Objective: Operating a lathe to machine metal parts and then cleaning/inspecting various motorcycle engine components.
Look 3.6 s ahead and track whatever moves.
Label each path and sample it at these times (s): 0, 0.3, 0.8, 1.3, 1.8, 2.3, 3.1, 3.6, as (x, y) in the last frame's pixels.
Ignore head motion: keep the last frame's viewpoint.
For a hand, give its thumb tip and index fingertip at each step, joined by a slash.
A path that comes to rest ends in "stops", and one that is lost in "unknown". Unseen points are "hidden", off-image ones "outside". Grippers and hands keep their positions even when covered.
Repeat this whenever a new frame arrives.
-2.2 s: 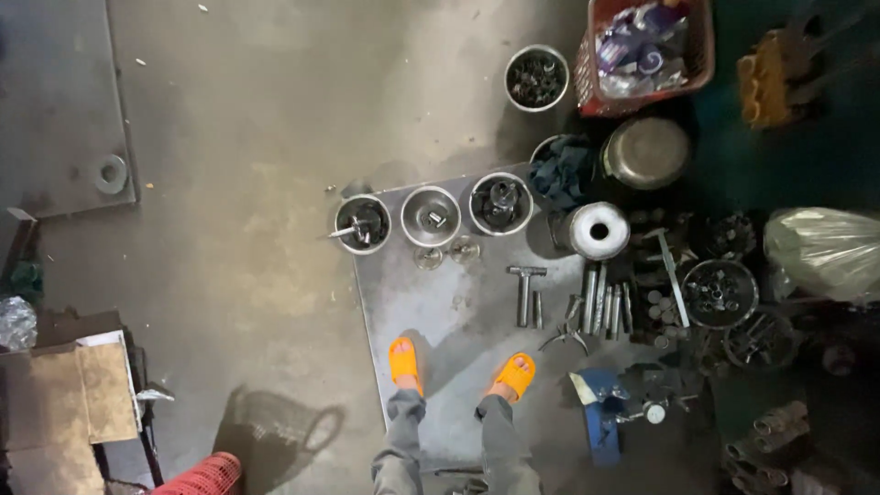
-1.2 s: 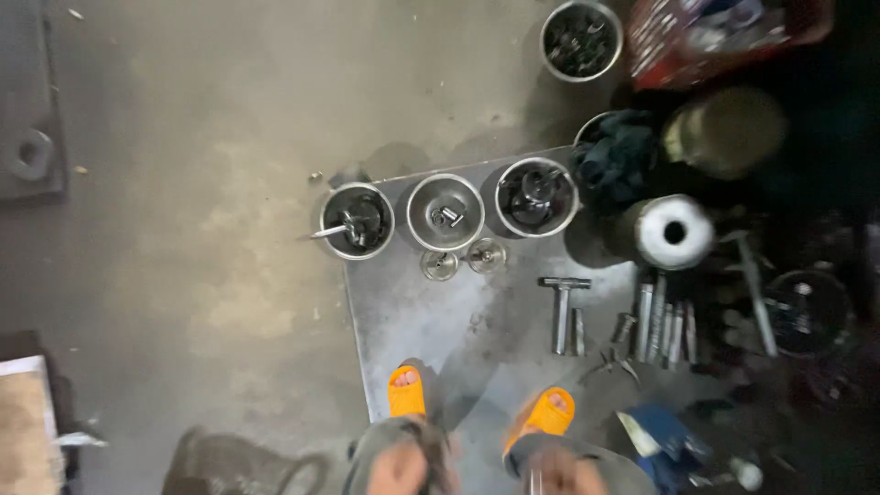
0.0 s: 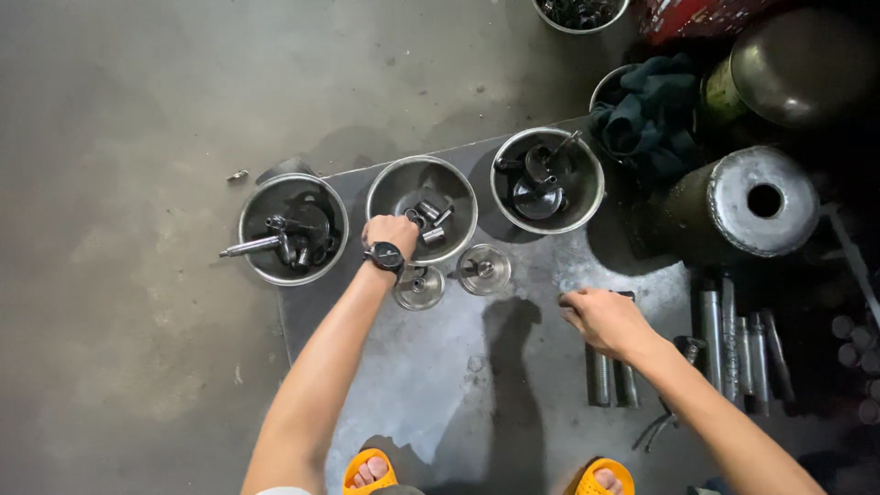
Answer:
steel connecting rod: (410, 220) (410, 252) stops
silver crankshaft half: (484, 269) (484, 269) (502, 305) (488, 274) stops
metal hammer: (602, 323) (602, 323) (602, 323) (602, 323) (561, 291) (648, 302) (665, 280) (665, 280)
dark crankshaft half: (536, 199) (536, 199) (536, 199) (536, 199) (536, 199) (536, 199) (518, 217) (531, 284)
dark crankshaft half: (546, 164) (546, 164) (546, 164) (546, 164) (546, 164) (546, 164) (646, 148) (603, 249)
left hand: (401, 234)/(400, 236) (397, 312)/(396, 283) (434, 429)/(439, 412) (445, 403)/(448, 393) (518, 344)/(518, 341) (544, 235)/(532, 213) (517, 220)/(504, 207) (533, 300)/(529, 285)
right hand: (563, 315)/(564, 305) (527, 303)/(528, 289) (497, 295)/(494, 265) (616, 325)/(614, 313) (543, 321)/(554, 310) (624, 290)/(629, 286) (559, 180)/(562, 180) (574, 268)/(574, 256)

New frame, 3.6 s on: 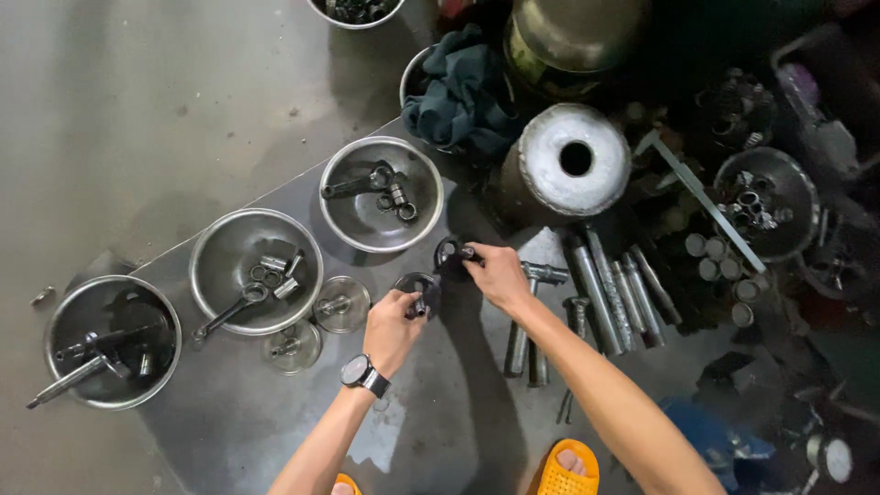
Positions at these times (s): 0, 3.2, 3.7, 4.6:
dark steel connecting rod: (356, 184) (356, 184) (356, 184) (419, 190)
dark crankshaft half: (417, 294) hidden (449, 307) (449, 307)
dark crankshaft half: (452, 258) hidden (498, 271) (498, 271)
dark grey rag: hidden (350, 236) (503, 400) (503, 400)
left hand: (422, 314)/(416, 295) outside (389, 349)/(376, 311) (399, 214)/(391, 214)
right hand: (466, 262)/(466, 246) (419, 385)/(406, 343) (552, 347)/(551, 316) (635, 427)/(642, 421)

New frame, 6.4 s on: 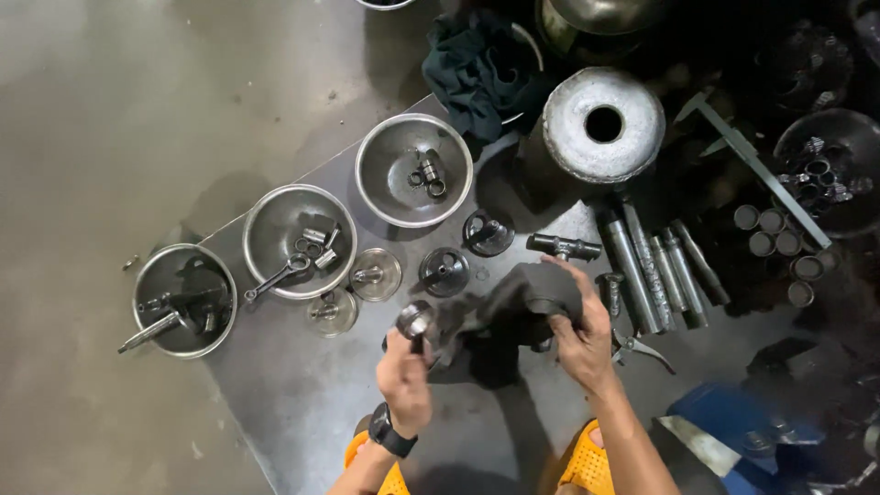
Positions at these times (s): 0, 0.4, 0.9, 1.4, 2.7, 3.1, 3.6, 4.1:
dark steel connecting rod: (415, 334) (461, 327) (473, 339) (448, 319) (474, 335) (521, 339) (517, 417) (509, 373)
dark grey rag: (506, 313) (502, 316) (475, 317) (497, 302) (486, 281) (501, 294) (485, 388) (507, 332)
left hand: (410, 347)/(427, 330) (452, 333)/(460, 341) (466, 348)/(467, 347) (446, 335)/(443, 325) (479, 346)/(469, 332) (521, 356)/(511, 322) (507, 391)/(499, 372) (492, 384)/(484, 383)
right hand: (541, 309)/(537, 286) (544, 318)/(529, 304) (533, 256)/(541, 250) (546, 292)/(556, 283) (523, 309)/(534, 302) (558, 303)/(558, 285) (545, 405)/(528, 392) (531, 349)/(521, 339)

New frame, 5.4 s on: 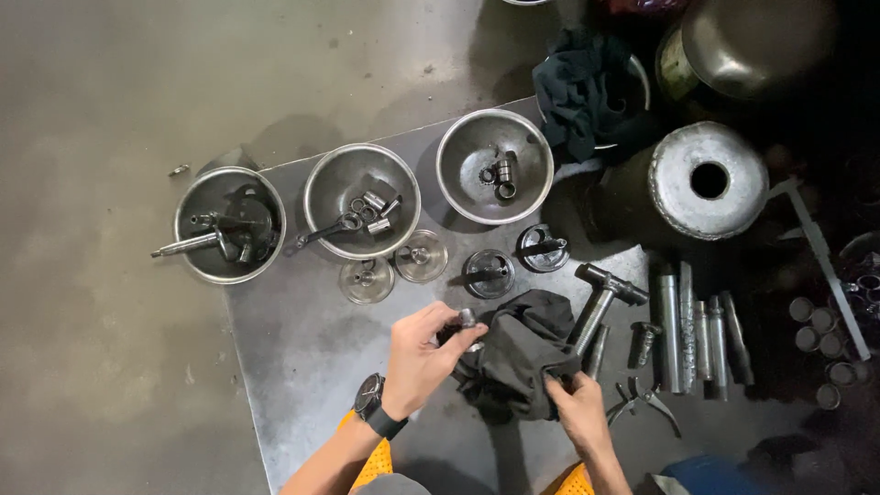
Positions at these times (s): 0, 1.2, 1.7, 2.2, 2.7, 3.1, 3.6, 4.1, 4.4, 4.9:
dark steel connecting rod: (465, 327) (372, 387) (425, 274) (444, 312) (498, 305) (479, 280) (527, 349) (444, 391) (445, 393) (451, 401)
dark grey rag: (523, 352) (549, 351) stops
clear plastic bag of pink-capped parts: hidden (728, 215) (728, 215) (747, 228) (765, 240) (779, 250) (600, 363) (506, 379) (503, 376) (499, 363)
left hand: (480, 331)/(465, 326) (399, 391)/(380, 385) (482, 305)/(478, 249) (434, 297)/(450, 266) (485, 291)/(506, 258) (526, 309)/(537, 255) (552, 396)/(555, 337) (477, 405)/(482, 386) (476, 410)/(479, 391) (482, 414)/(486, 391)
right hand: (550, 379)/(553, 374) (566, 343)/(583, 315) (698, 261)/(696, 264) (753, 270)/(758, 270) (764, 265)/(762, 268) (813, 265)/(802, 270) (659, 328)/(654, 321) (506, 402)/(504, 378) (506, 392)/(503, 379) (496, 414)/(502, 363)

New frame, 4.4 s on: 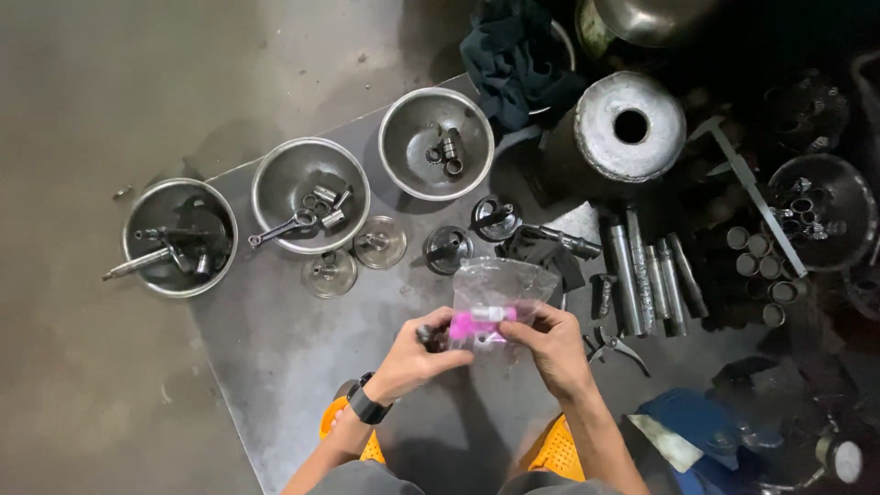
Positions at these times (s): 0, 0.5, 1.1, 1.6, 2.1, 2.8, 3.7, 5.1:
dark steel connecting rod: (430, 337) (439, 346) (437, 351) (444, 357) (446, 361) (446, 360) (450, 345) (453, 340)
clear plastic bag of pink-capped parts: (495, 311) (489, 295) (506, 303) (507, 314) (501, 316) (498, 336) (483, 337) (493, 345)
right hand: (503, 330)/(499, 315) (493, 356)/(496, 296) (503, 354)/(507, 315) (493, 358)/(501, 320) (496, 361)/(503, 321) (528, 322)/(517, 307) (499, 346)/(496, 332) (502, 359)/(502, 337)

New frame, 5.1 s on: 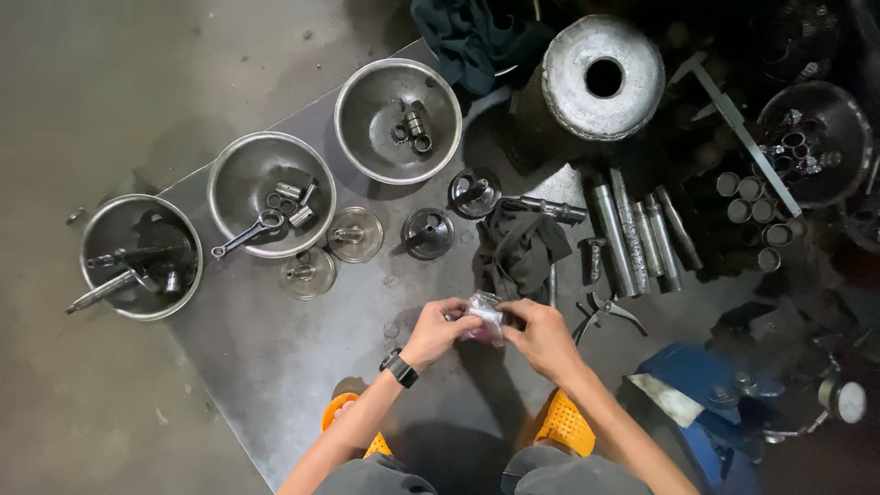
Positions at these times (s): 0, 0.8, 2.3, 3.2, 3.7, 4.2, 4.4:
dark steel connecting rod: (452, 316) (435, 303) (438, 344) (453, 349) (438, 359) stops
clear plastic bag of pink-capped parts: (484, 319) (506, 292) (499, 316) (513, 304) (514, 310) (547, 316) (547, 316)
small steel piston pin: hidden (464, 294) (461, 301) (472, 299) (444, 308) (452, 311) (454, 312)
left hand: (477, 319)/(479, 309) (452, 309)/(442, 297) (435, 297)/(457, 294) (457, 300)/(466, 298) (431, 310)/(444, 312) stops
right hand: (501, 330)/(499, 307) (484, 308)/(474, 300) (473, 312)/(473, 291) (481, 310)/(482, 292) (461, 318)/(461, 301) (464, 322)/(466, 308) (464, 328)/(468, 303)

